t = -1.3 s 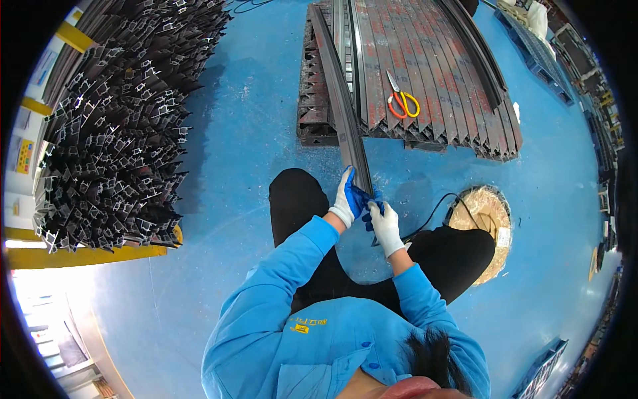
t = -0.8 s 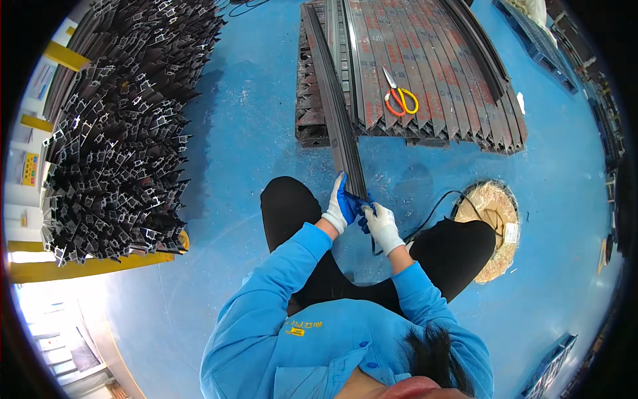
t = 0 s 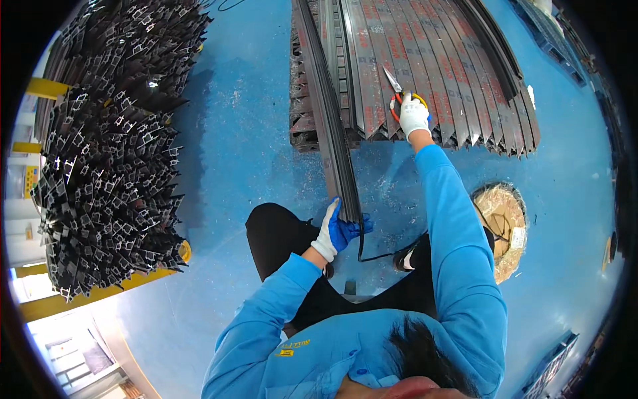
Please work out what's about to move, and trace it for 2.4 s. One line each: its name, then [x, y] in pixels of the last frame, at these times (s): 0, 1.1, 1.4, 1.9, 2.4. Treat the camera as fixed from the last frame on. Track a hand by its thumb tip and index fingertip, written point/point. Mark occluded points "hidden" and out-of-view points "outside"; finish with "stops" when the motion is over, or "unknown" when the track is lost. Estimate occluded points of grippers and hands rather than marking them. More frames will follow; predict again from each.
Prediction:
long dark metal profile: [326, 112] [339, 149] [340, 151] [344, 152] [342, 135]
scissors with red and yellow handles: [401, 95] [403, 256] [401, 254] [407, 255] [412, 120]
left hand: [336, 198]/[353, 200] [341, 187]/[364, 204] [344, 187]/[363, 205] [349, 186]/[369, 205] [358, 194]/[377, 199]
right hand: [402, 105]/[410, 99] [409, 254]/[410, 244] [407, 252]/[410, 243] [418, 254]/[420, 243] [411, 126]/[422, 118]

